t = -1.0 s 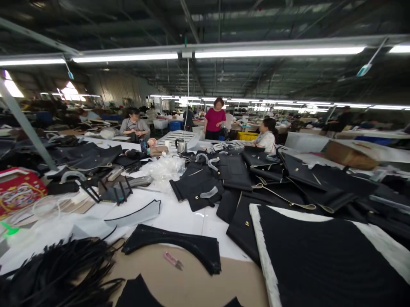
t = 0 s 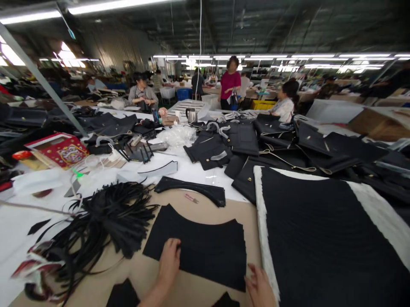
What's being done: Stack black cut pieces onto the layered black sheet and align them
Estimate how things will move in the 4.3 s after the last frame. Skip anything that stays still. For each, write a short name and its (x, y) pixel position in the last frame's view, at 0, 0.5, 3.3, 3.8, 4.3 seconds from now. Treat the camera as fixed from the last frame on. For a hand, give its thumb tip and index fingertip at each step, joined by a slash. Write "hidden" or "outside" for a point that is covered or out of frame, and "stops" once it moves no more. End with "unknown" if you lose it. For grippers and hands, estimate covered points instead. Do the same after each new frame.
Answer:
left hand: (176, 251)/(181, 248) (160, 229)/(156, 221) (159, 226)/(157, 226) unknown

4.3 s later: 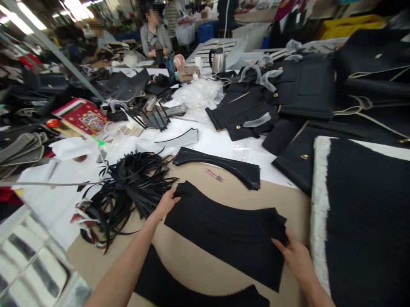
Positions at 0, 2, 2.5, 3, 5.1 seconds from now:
black curved cut piece: (221, 244) outside hidden outside outside
small layered stack of black cut pieces: (224, 229) outside hidden outside outside

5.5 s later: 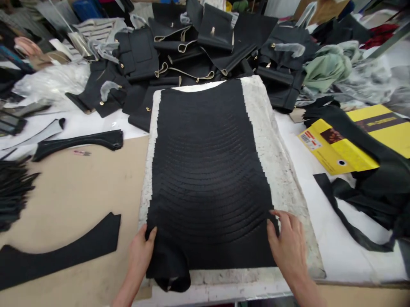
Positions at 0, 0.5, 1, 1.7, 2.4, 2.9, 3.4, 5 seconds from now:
black curved cut piece: (173, 264) (163, 269) (148, 285) outside outside outside (200, 274) (216, 271)
left hand: (156, 227)/(155, 226) (152, 229)/(154, 227) (136, 237)/(136, 236) outside/(89, 303) outside (92, 305)/(110, 274) unknown
right hand: (269, 222)/(269, 215) (174, 273)/(177, 257) (158, 289)/(154, 285) outside outside outside (272, 265)/(273, 257) (276, 250)/(282, 233)

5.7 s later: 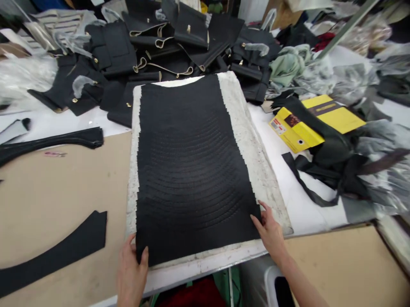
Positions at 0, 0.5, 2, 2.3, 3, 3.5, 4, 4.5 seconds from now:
left hand: (145, 244)/(136, 233) (163, 247)/(162, 232) unknown
right hand: (255, 215)/(260, 203) (256, 216)/(257, 210) (258, 217)/(254, 213) (258, 217)/(256, 213) (253, 220)/(255, 211) (251, 220)/(255, 210) (250, 221)/(256, 209) (252, 219)/(259, 209)

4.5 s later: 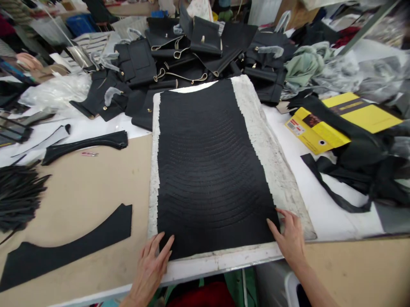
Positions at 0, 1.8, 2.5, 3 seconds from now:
small layered stack of black cut pieces: (216, 214) (222, 231) hidden hidden
white board with layered black sheet: (208, 158) (214, 170) (208, 156) (208, 156)
black curved cut piece: (72, 252) (72, 252) (61, 253) (53, 257)
left hand: (164, 250)/(172, 237) (146, 208)/(147, 216) (116, 229)/(117, 224) (96, 233)/(103, 230)

